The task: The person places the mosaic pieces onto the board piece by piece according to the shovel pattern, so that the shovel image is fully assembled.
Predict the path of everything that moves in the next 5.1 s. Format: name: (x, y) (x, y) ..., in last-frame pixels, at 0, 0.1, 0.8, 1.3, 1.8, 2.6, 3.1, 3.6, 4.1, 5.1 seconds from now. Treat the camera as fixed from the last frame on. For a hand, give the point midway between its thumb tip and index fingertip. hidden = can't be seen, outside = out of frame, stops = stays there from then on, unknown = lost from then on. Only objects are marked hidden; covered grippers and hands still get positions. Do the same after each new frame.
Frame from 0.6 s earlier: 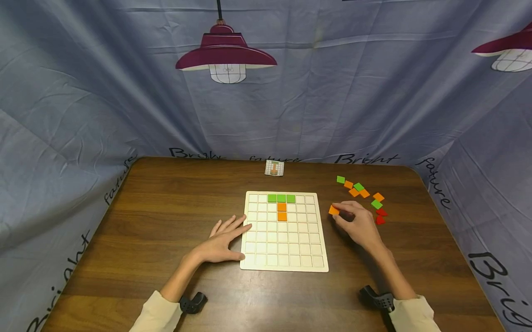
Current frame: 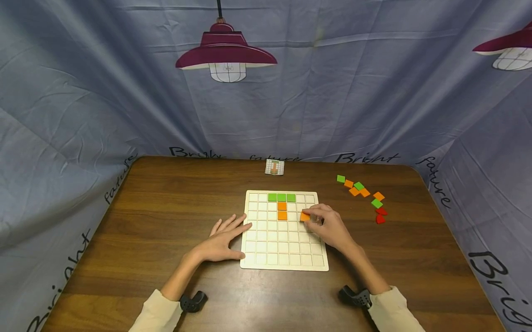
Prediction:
orange square tile: (305, 217) (302, 218) (287, 224) (283, 225) stops
right hand: (310, 218) (306, 218) (292, 225) (286, 225) (286, 226) (326, 211) (362, 197) (390, 195) stops

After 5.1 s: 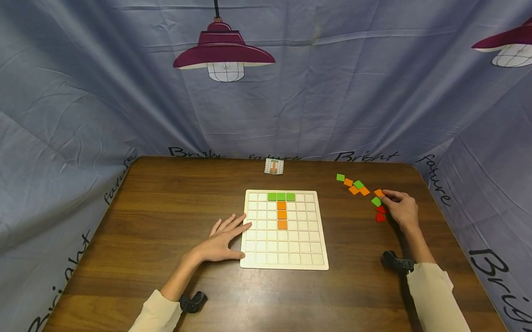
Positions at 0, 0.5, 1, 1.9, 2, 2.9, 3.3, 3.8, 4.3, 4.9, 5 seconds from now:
orange square tile: (379, 193) (380, 193) (382, 193) (383, 194) (380, 193) (314, 215) (295, 230) (287, 236) stops
right hand: (390, 194) (389, 194) (392, 195) (392, 195) (389, 194) (320, 216) (301, 231) (293, 238) (289, 237) stops

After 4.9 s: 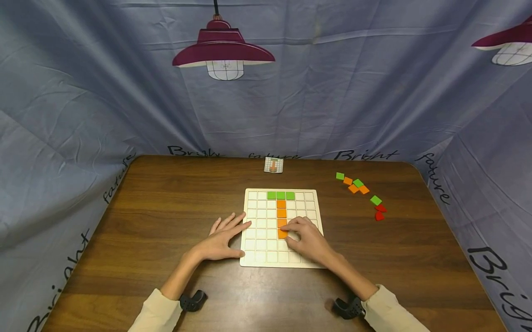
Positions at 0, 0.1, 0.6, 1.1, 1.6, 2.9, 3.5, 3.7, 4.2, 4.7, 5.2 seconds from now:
orange square tile: (364, 190) (364, 190) (364, 190) (364, 190) (364, 190) (365, 191) (333, 198) (321, 204) (301, 221) (293, 233) (293, 234)
right hand: (289, 235) (289, 235) (288, 235) (322, 212) (371, 193) (372, 192) (340, 199) (328, 205) (305, 223) (298, 234) (297, 236)

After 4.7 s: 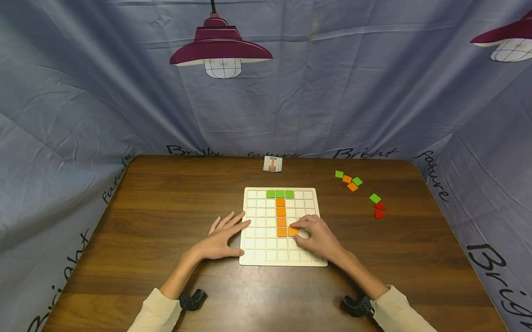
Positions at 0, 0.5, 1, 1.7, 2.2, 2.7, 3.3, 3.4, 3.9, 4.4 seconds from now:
orange square tile: (352, 186) (352, 186) (352, 186) (352, 186) (352, 186) (352, 186) (352, 187) (352, 188) (342, 192) (301, 210)
right hand: (298, 233) (297, 234) (298, 233) (313, 218) (353, 192) (361, 189) (360, 188) (360, 189) (350, 192) (308, 210)

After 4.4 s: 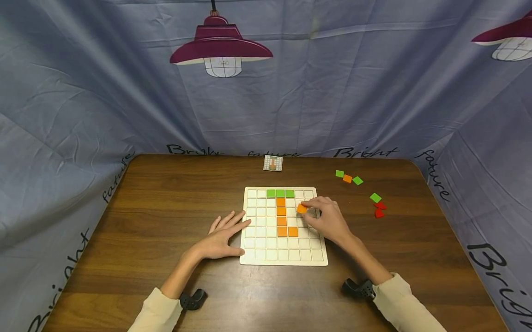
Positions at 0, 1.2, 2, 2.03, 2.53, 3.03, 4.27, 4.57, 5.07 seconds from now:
orange square tile: (302, 209) (272, 232) stops
orange square tile: (347, 178) (347, 178) (347, 178) (347, 178) (347, 178) (347, 178) (346, 180) (347, 180) (327, 191)
right hand: (309, 210) (278, 232) (276, 233) (276, 232) (300, 214) (342, 190) (353, 179) (353, 180) (333, 191)

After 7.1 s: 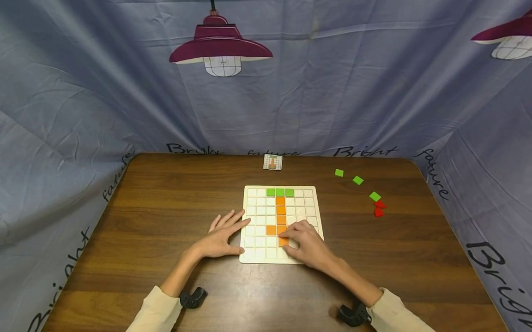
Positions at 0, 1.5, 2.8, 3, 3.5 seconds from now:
right hand: (287, 243) (325, 210) (381, 195) stops

